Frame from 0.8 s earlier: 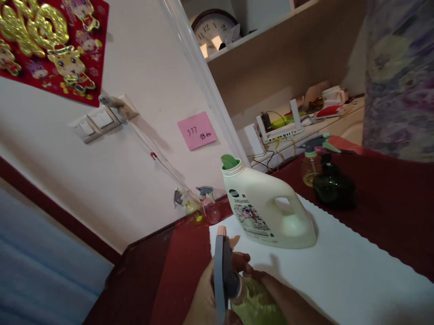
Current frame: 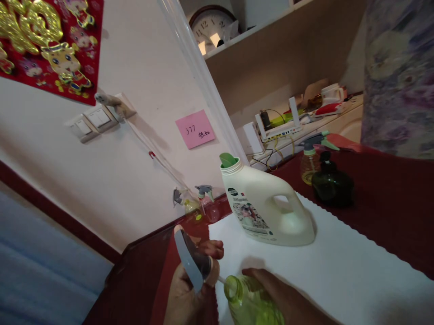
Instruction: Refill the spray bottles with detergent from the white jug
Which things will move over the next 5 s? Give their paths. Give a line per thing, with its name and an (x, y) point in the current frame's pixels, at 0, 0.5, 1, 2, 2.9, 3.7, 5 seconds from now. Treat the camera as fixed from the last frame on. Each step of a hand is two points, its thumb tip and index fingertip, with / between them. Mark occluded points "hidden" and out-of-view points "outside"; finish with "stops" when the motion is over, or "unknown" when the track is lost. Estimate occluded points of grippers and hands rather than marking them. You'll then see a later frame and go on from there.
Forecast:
white detergent jug: (263, 206) (263, 206) (263, 206) (263, 206) (263, 206) (263, 206) (310, 217)
ribbed yellow-green bottle: (252, 302) (252, 304) (253, 305) (263, 303) (259, 295) (260, 299) (231, 281)
grey and peach spray head with tube: (195, 261) (202, 257) (160, 237) (160, 269) (175, 287) (171, 292) (171, 292)
left hand: (203, 275)/(209, 259) (205, 274)/(214, 254) (159, 257)/(176, 234) (157, 285)/(162, 276) (165, 299)/(170, 274) outside/(257, 270) (237, 262)/(226, 235)
right hand: outside/(238, 276) outside/(238, 275) outside/(238, 277) outside/(249, 265) outside/(253, 257) (282, 202)/(289, 179) (289, 192)/(293, 175)

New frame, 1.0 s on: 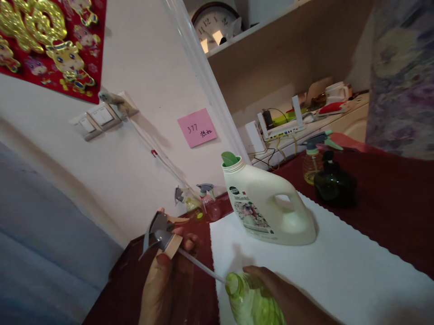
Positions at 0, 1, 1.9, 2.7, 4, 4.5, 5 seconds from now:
white detergent jug: (265, 205) (265, 205) (265, 205) (265, 205) (312, 216) (311, 230) (309, 230)
ribbed yellow-green bottle: (254, 302) (264, 300) (259, 292) (260, 296) (232, 278) (229, 279) (227, 282)
grey and peach spray head with tube: (162, 234) (162, 265) (176, 282) (173, 287) stops
left hand: (161, 253)/(178, 231) (159, 280)/(164, 272) (167, 294)/(172, 270) outside/(257, 268) (237, 259)/(227, 233) (234, 261)/(232, 237) (231, 256)/(230, 237)
right hand: outside/(239, 274) outside/(250, 263) outside/(253, 255) (284, 201)/(291, 178) (291, 190)/(295, 174) (296, 223)/(299, 200) (294, 228)/(294, 201)

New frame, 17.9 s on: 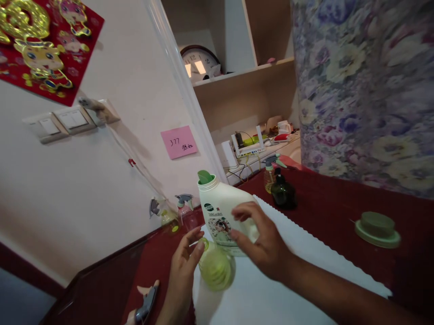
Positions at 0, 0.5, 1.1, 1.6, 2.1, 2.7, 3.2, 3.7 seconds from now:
ribbed yellow-green bottle: (215, 265) (214, 265) (216, 268) (215, 272) (211, 288) stops
grey and peach spray head with tube: (146, 304) (146, 304) (131, 285) (118, 267) (93, 236) (181, 244) (186, 255) (187, 254)
left hand: (201, 239)/(199, 228) (132, 247)/(131, 262) unknown
right hand: (234, 231)/(235, 214) (213, 292)/(212, 241) (217, 287)/(216, 245) (217, 293)/(212, 246) (215, 322)/(207, 260) stops

